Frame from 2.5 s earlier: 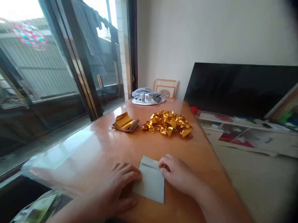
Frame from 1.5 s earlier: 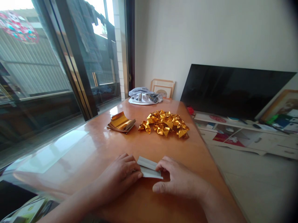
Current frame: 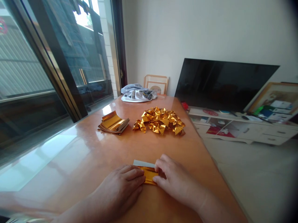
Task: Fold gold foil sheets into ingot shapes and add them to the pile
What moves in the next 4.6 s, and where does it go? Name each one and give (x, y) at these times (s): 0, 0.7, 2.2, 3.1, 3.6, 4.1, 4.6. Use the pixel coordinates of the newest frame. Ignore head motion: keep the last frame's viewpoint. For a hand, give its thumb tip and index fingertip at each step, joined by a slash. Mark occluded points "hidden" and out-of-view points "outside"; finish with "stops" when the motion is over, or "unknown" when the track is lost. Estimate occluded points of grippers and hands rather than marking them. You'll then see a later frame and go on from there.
left hand: (141, 188)/(150, 185) (141, 188)/(151, 184) (143, 187)/(151, 182) (130, 167)/(136, 160) (130, 176)/(136, 156) (129, 176)/(141, 162) (138, 180)/(152, 177)
right hand: (158, 178)/(158, 176) (159, 202)/(158, 187) (162, 212)/(158, 180) (162, 194)/(155, 179) (162, 200)/(157, 185) (162, 202)/(156, 183) (161, 202)/(157, 182)

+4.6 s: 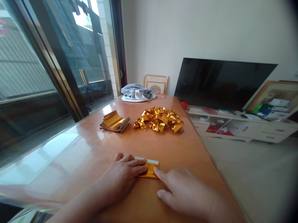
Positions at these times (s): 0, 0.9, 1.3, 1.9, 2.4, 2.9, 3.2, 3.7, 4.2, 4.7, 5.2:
gold foil sheet with white back: (149, 168) (149, 171) (149, 171) (147, 171) (147, 172) (145, 171) (142, 170) (138, 171) (143, 171) stops
left hand: (139, 173)/(152, 171) (142, 174)/(149, 169) (142, 174)/(150, 169) (142, 174)/(149, 169) (142, 174)/(150, 170) (136, 171)/(146, 172) (128, 172)/(144, 170) (129, 171)/(145, 166) (134, 173)/(145, 173) (132, 172)/(141, 175) (133, 168)/(135, 175)
right hand: (160, 193)/(157, 176) (157, 204)/(155, 174) (162, 196)/(165, 172) (139, 205)/(145, 183) (154, 195)/(156, 177) (147, 192)/(146, 185) (142, 191)/(140, 179) (128, 204)/(129, 179) (144, 199)/(146, 184) (155, 176)/(158, 179) (156, 172)/(156, 174)

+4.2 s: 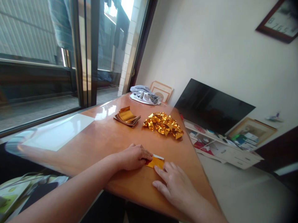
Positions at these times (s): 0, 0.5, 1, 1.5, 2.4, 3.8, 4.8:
gold foil sheet with white back: (155, 162) (156, 161) (156, 162) (153, 160) (147, 158) (147, 158) (149, 156)
left hand: (147, 162)/(155, 163) (146, 161)/(152, 164) (147, 157)/(148, 164) (144, 152)/(150, 150) (145, 153)/(148, 157) (144, 156)/(148, 157) (142, 150)/(147, 155)
right hand: (155, 182)/(155, 172) (166, 166)/(166, 170) (164, 165)/(163, 167) (164, 162)/(163, 166) (147, 165)/(149, 164) (147, 163)/(147, 162) (155, 160)/(154, 163)

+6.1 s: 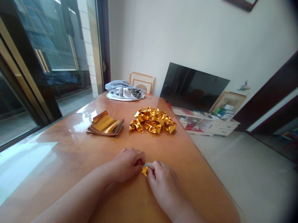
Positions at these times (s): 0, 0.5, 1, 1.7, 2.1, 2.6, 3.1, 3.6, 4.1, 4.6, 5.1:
gold foil sheet with white back: (145, 170) (146, 170) (149, 170) (154, 171) (155, 173) (155, 172) (158, 172) stops
left hand: (140, 167)/(142, 167) (140, 166)/(143, 167) (141, 166)/(146, 170) (140, 167)/(148, 171) (140, 167)/(147, 171) (140, 167)/(146, 170) (149, 170)/(148, 173) (154, 184)/(149, 175) (154, 183)/(149, 175) (157, 178)/(150, 175) (151, 177)/(148, 174)
right hand: (154, 170)/(153, 174) (154, 171)/(152, 172) (153, 175)/(148, 175) (158, 189)/(147, 177) (164, 199)/(152, 185) (163, 198)/(151, 184) (161, 196)/(151, 188) (169, 183)/(169, 185) (168, 182)/(166, 180) (170, 182)/(165, 178) (170, 178)/(167, 180)

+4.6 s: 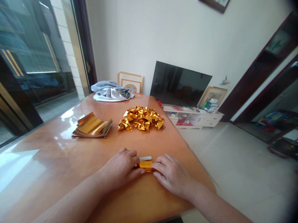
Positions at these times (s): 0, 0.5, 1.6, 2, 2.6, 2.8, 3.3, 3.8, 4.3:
gold foil sheet with white back: (146, 164) (145, 165) (140, 166) (140, 167) (141, 166) (140, 166) (143, 165) stops
left hand: (144, 170)/(138, 170) (140, 171)/(136, 169) (140, 176)/(137, 168) (140, 176)/(138, 168) (138, 171)/(137, 167) stops
right hand: (157, 173)/(152, 170) (156, 169)/(154, 171) (143, 167)/(149, 161) (143, 166)/(150, 161) (143, 164)/(150, 161) (143, 165)/(150, 161) (152, 157)/(151, 159) (150, 160)/(152, 161) (150, 160)/(152, 160)

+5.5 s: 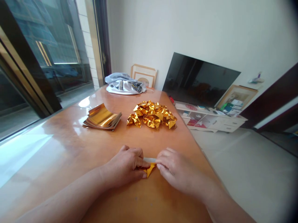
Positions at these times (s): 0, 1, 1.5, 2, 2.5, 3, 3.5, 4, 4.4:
left hand: (146, 174)/(144, 177) (145, 173)/(147, 175) (146, 168)/(148, 172) (145, 166)/(147, 165) (143, 166)/(143, 159) (144, 166)/(140, 164) (140, 163)/(140, 163) stops
right hand: (160, 164)/(159, 170) (148, 195)/(146, 177) (147, 196)/(142, 184) (153, 165)/(153, 160) (153, 164)/(155, 161) (153, 166)/(156, 167) (155, 164)/(156, 168) (155, 163)/(154, 161) (154, 164)/(153, 161)

